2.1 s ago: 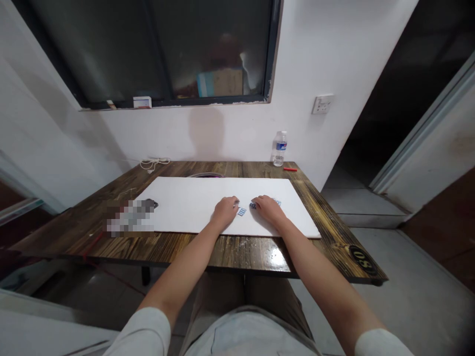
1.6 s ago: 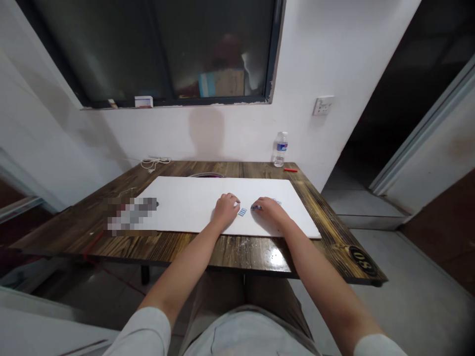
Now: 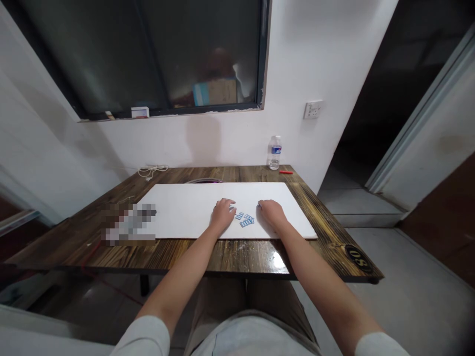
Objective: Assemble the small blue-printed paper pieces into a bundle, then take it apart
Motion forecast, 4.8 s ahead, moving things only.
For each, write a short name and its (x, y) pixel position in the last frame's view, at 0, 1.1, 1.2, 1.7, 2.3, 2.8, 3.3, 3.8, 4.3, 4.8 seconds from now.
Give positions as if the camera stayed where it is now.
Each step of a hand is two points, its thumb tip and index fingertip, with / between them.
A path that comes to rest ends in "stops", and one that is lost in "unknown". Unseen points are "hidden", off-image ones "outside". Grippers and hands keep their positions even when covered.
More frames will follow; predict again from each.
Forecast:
left hand: (233, 208)/(235, 204) (233, 209)/(232, 206) (233, 209)/(233, 207) (251, 221)/(252, 208) (249, 226)/(251, 227) (248, 222)/(246, 208) (241, 214)/(246, 215) (246, 218)/(243, 206) (240, 210)/(242, 208) (247, 221)/(249, 212)
right hand: (263, 207)/(260, 208) (252, 225)/(248, 216) (252, 220)/(249, 217) (248, 209)/(248, 211) (259, 195)/(258, 202) (256, 198)/(257, 207) (253, 199)/(256, 208) (251, 204)/(253, 211) (252, 218)/(248, 208) (249, 215)/(242, 208)

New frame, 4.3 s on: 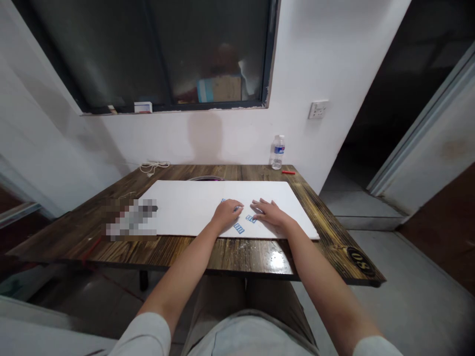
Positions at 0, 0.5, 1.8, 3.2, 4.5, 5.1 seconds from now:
left hand: (242, 209)/(244, 207) (248, 220)/(250, 211) (249, 218)/(250, 207) (247, 213)/(246, 213) (244, 213)/(244, 207) (235, 205)/(235, 200)
right hand: (254, 217)/(249, 207) (251, 213)/(244, 207) (250, 212)/(245, 207) (249, 210)/(248, 202) (253, 208)/(251, 203) (252, 213)/(255, 208)

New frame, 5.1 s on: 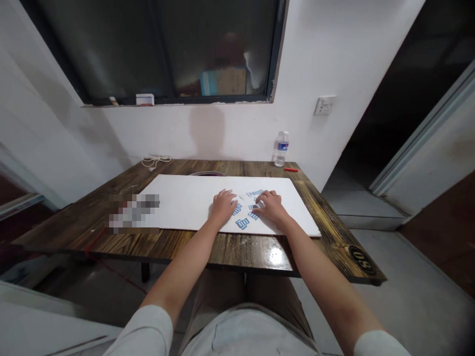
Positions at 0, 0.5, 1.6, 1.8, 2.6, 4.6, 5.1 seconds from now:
left hand: (236, 201)/(237, 196) (234, 201)/(236, 198) (228, 202)/(234, 200) (227, 203)/(233, 199) (239, 213)/(234, 199) (249, 217)/(253, 210) (249, 214)/(252, 211)
right hand: (253, 209)/(256, 204) (262, 201)/(262, 202) (265, 199)/(263, 201) (264, 197)/(261, 198) (258, 203)/(258, 198) (275, 200)/(267, 195) (272, 200)/(271, 201)

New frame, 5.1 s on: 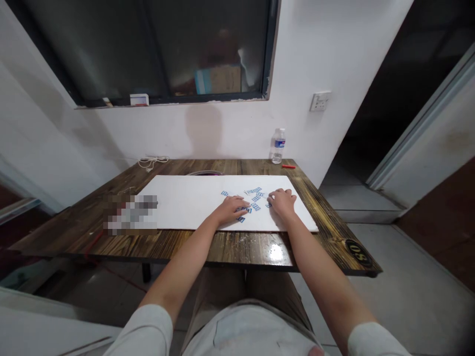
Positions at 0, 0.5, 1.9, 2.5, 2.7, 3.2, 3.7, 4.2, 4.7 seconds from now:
left hand: (247, 212)/(250, 209) (249, 211)/(247, 215) (248, 210)/(247, 212) (248, 210)/(247, 213) (248, 210)/(247, 212) (247, 211)/(247, 213) (244, 207)/(246, 206) (241, 207)/(243, 201) (245, 208)/(246, 199)
right hand: (270, 197)/(269, 199) (271, 195)/(271, 197) (281, 201)/(284, 201) (286, 202)/(283, 201) (282, 203)/(283, 201) (288, 204)/(280, 201) (282, 201)/(276, 199) (270, 201)/(261, 202) (262, 199)/(254, 190)

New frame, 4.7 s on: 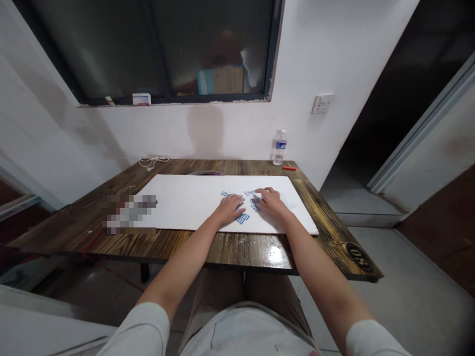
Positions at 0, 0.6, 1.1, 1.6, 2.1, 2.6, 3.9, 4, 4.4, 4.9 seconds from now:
left hand: (245, 209)/(246, 200) (246, 212)/(248, 204) (247, 213)/(248, 205) (245, 210)/(246, 203) (244, 210)/(245, 204) (223, 202)/(229, 196) (235, 204)/(230, 194) (237, 209)/(232, 195) (237, 201)/(232, 194) (233, 204)/(234, 205)
right hand: (262, 200)/(254, 191) (266, 196)/(264, 190) (253, 202)/(248, 196) (253, 203)/(246, 202) (255, 201)/(248, 197) (259, 200)/(254, 194) (244, 209)/(239, 202) (244, 210)/(240, 201) (247, 199)/(254, 177) (255, 191)/(251, 194)

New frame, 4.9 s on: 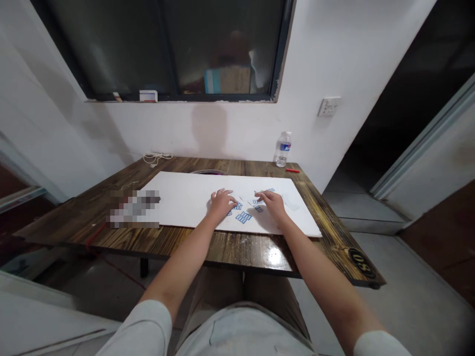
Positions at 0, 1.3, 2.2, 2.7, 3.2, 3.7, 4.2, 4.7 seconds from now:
right hand: (258, 192)/(254, 194) (244, 214)/(239, 213) (243, 214)/(238, 207) (244, 213)/(238, 208) (246, 211)/(240, 207) stops

